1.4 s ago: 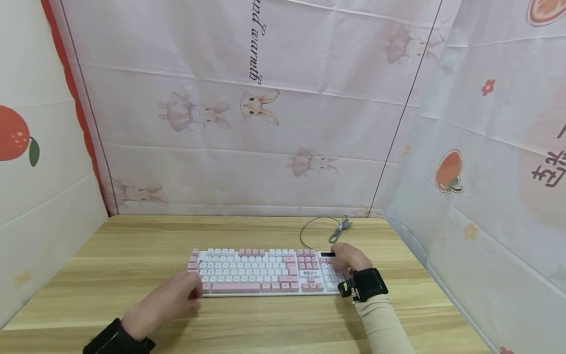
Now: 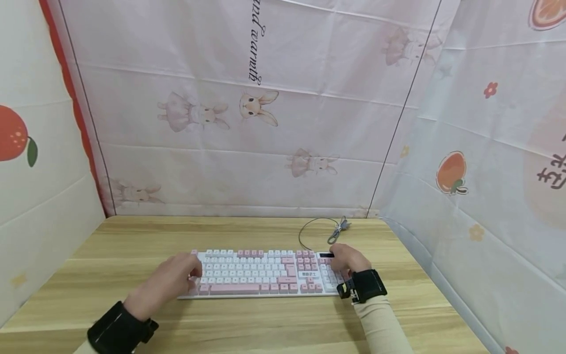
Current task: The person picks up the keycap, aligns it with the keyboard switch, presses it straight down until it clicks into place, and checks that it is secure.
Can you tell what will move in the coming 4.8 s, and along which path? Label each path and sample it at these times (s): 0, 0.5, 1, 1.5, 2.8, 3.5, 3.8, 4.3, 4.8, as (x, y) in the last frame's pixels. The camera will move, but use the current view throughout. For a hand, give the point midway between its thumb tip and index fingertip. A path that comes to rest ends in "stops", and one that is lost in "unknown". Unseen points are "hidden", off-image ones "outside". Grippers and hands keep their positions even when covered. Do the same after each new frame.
small white keycap: (193, 278) (196, 274) (196, 266) (200, 261) (198, 263) (198, 261) stops
left hand: (195, 281) (198, 273) (197, 269) (203, 268) (202, 268) (199, 263) (197, 261) stops

